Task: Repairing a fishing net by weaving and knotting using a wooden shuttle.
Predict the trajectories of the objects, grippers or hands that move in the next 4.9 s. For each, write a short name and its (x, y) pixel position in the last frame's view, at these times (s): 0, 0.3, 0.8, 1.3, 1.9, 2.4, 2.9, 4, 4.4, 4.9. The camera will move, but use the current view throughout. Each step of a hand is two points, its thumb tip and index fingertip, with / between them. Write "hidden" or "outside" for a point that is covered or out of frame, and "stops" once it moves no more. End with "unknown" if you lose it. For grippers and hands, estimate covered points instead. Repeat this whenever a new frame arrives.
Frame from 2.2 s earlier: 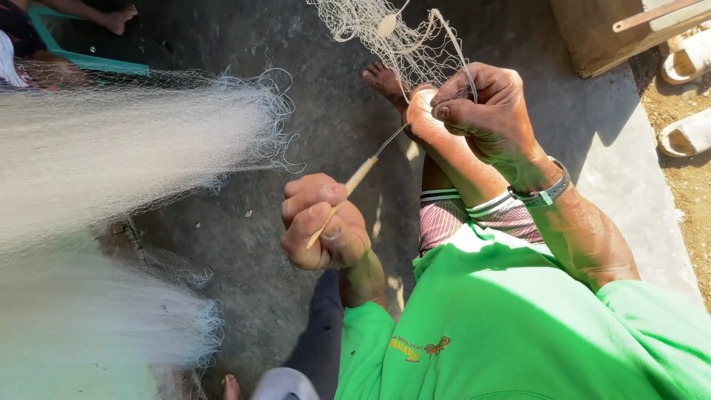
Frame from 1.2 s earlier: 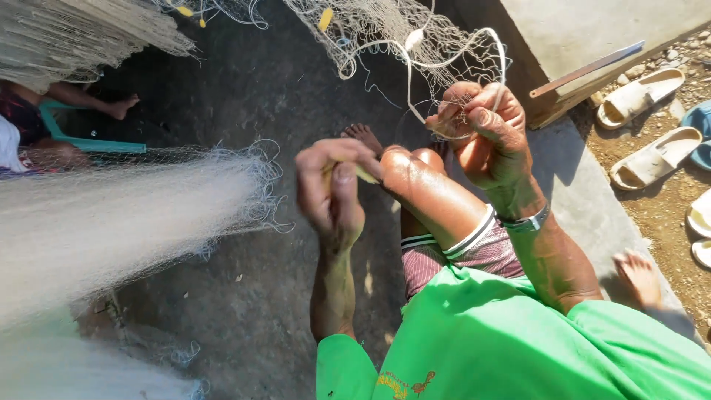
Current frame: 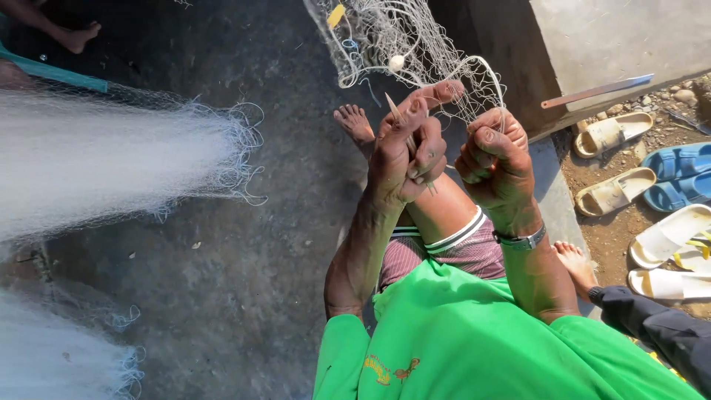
wooden netting shuttle: (409, 140) (394, 138) (375, 165) (394, 160) (405, 157) (399, 206) hidden (365, 147) stops
white fishing net with rope and floats: (420, 61) (426, 71) (392, 89) (428, 76) (445, 69) (415, 84) (409, 88) (392, 96) stops
left hand: (422, 100)/(452, 91) (417, 111)/(428, 112) (398, 144)/(404, 146) (418, 137)/(420, 143) (431, 131)/(434, 141) (382, 196)/(410, 188) (419, 236)/(436, 236) (352, 144)/(366, 141) (367, 144)/(371, 142) (361, 145)/(367, 143)
right hand: (480, 131)/(473, 127) (479, 133)/(473, 126) (447, 136)/(433, 124) (480, 124)/(469, 125) (493, 105)/(481, 112) (457, 127)/(452, 137) (448, 132)/(442, 142) (432, 140)/(428, 148) stops

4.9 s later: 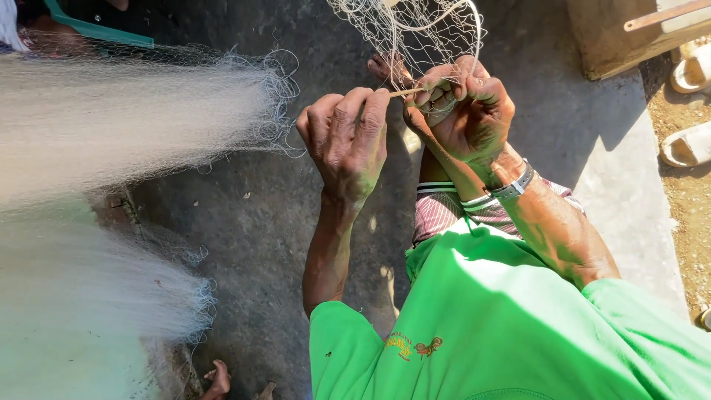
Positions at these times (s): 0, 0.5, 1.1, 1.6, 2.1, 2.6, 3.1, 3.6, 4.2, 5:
wooden netting shuttle: (389, 96) (391, 95) (414, 119) (459, 175) (482, 241) (383, 136) (389, 115) (393, 106) (414, 271) (473, 258)
white fishing net with rope and floats: (424, 31) (424, 32) (425, 30) (424, 39) (426, 36) (419, 45) (426, 40) (417, 44) (412, 30) (417, 45)
left hand: (380, 95)/(386, 93) (383, 94)/(388, 92) (431, 127)/(440, 123) (483, 201)/(488, 192) (478, 247)/(488, 235) (371, 144)/(376, 133) (385, 123)/(387, 113) (410, 115)/(402, 110) (419, 266)/(416, 261) (480, 254)/(484, 245)
right hand: (467, 82)/(460, 96) (466, 81)/(459, 98) (462, 83)/(458, 98) (462, 93)/(456, 104) (459, 84)/(458, 93) (453, 101)/(448, 99) (454, 97)/(452, 98) (446, 104)/(447, 104) (454, 92)/(446, 98) (461, 100)/(455, 106)

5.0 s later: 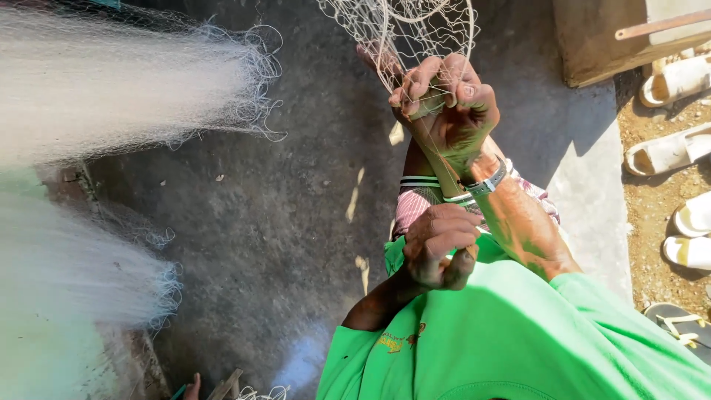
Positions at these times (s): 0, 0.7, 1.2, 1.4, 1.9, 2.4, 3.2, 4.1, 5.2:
wooden netting shuttle: (458, 253) (464, 227) (488, 226) (493, 228) (503, 230) (503, 219) (591, 168) (384, 126) (448, 239)
white fishing net with rope and floats: (417, 31) (408, 38) (418, 39) (419, 40) (428, 41) (437, 39) (448, 32) (429, 39) (436, 38)
left hand: (465, 249)/(469, 241) (477, 229)/(479, 220) (501, 229)/(503, 221) (507, 229)/(509, 219) (518, 230)/(519, 221) (517, 220)/(518, 209) (615, 178)/(604, 161) (388, 121)/(391, 113) (453, 241)/(456, 231)
right hand: (457, 93)/(450, 99) (437, 107)/(436, 107) (448, 108)/(446, 108) (448, 107)/(446, 113) (437, 110)/(430, 114) (447, 118)/(459, 119) (442, 118)/(467, 110) (431, 111)/(455, 107) (423, 117)/(462, 107)

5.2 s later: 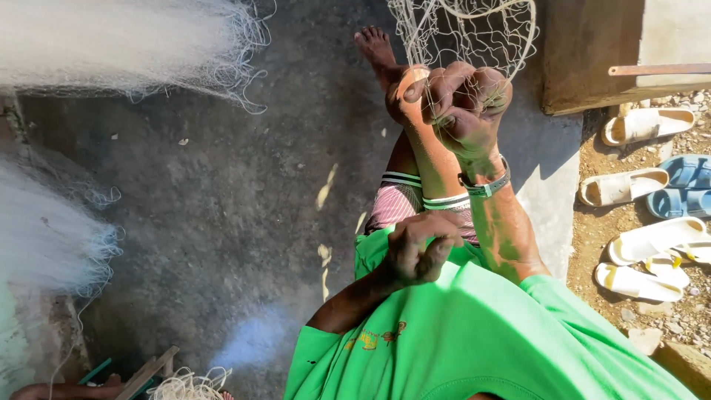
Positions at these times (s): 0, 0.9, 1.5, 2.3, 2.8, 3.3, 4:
wooden netting shuttle: (439, 239) (448, 225) (511, 237) (424, 120) (386, 151) (323, 236) (370, 208)
white fishing net with rope and floats: (464, 33) (456, 34) (470, 24) (467, 28) (507, 27) outside outside
left hand: (445, 241)/(447, 232) (459, 231)/(464, 220) (521, 240)/(535, 226) (425, 123)/(425, 119) (416, 135)/(414, 129) (332, 241)/(332, 233) (379, 212)/(378, 203)
right hand: (436, 112)/(474, 109) (436, 103)/(466, 105) (453, 106)/(470, 102) (498, 98)/(464, 105) (496, 117)/(481, 123) (550, 58)/(508, 68) (546, 44)/(543, 26)

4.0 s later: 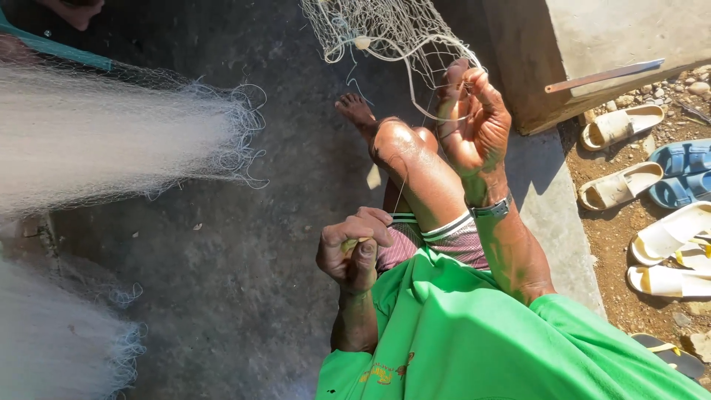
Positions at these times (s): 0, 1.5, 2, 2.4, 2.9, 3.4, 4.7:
wooden netting shuttle: (358, 241) (311, 264) (307, 270) (325, 260) (366, 247) (385, 262) (380, 150)
white fishing net with rope and floats: (409, 47) (329, 84) (345, 86) (377, 73) (423, 50) (418, 59) (401, 84)
left hand: (366, 243)/(365, 236) (320, 269)/(317, 260) (316, 272)/(313, 265) (335, 259)/(333, 252) (385, 243)/(385, 237) (403, 259)/(406, 252) (383, 147)/(382, 142)
right hand: (480, 79)/(473, 67) (371, 112)/(358, 104) (381, 135)/(361, 126) (413, 116)/(407, 120) (466, 106)/(459, 104) (436, 117)/(439, 107) (439, 114)/(424, 131)

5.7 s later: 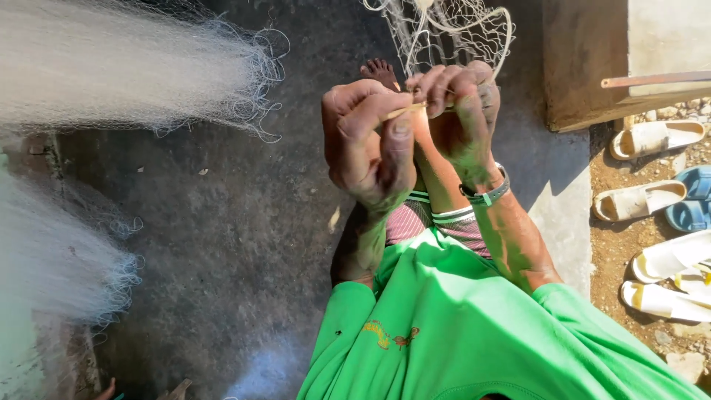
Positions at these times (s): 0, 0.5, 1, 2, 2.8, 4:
wooden netting shuttle: (400, 111) (324, 109) (208, 121) (625, 94) (408, 87) (412, 165)
white fishing net with rope and floats: (458, 36) (447, 33) (446, 37) (464, 27) (441, 36) (420, 49)
left hand: (400, 114)/(401, 95) (306, 109)/(312, 102) (192, 122)/(205, 112) (581, 117)/(621, 64) (421, 94)/(420, 81) (405, 158)/(419, 165)
right hand: (464, 89)/(456, 99) (493, 101)/(481, 99) (442, 101)/(469, 97) (480, 78)/(489, 77) (434, 96)/(464, 93) (418, 112)/(450, 107)

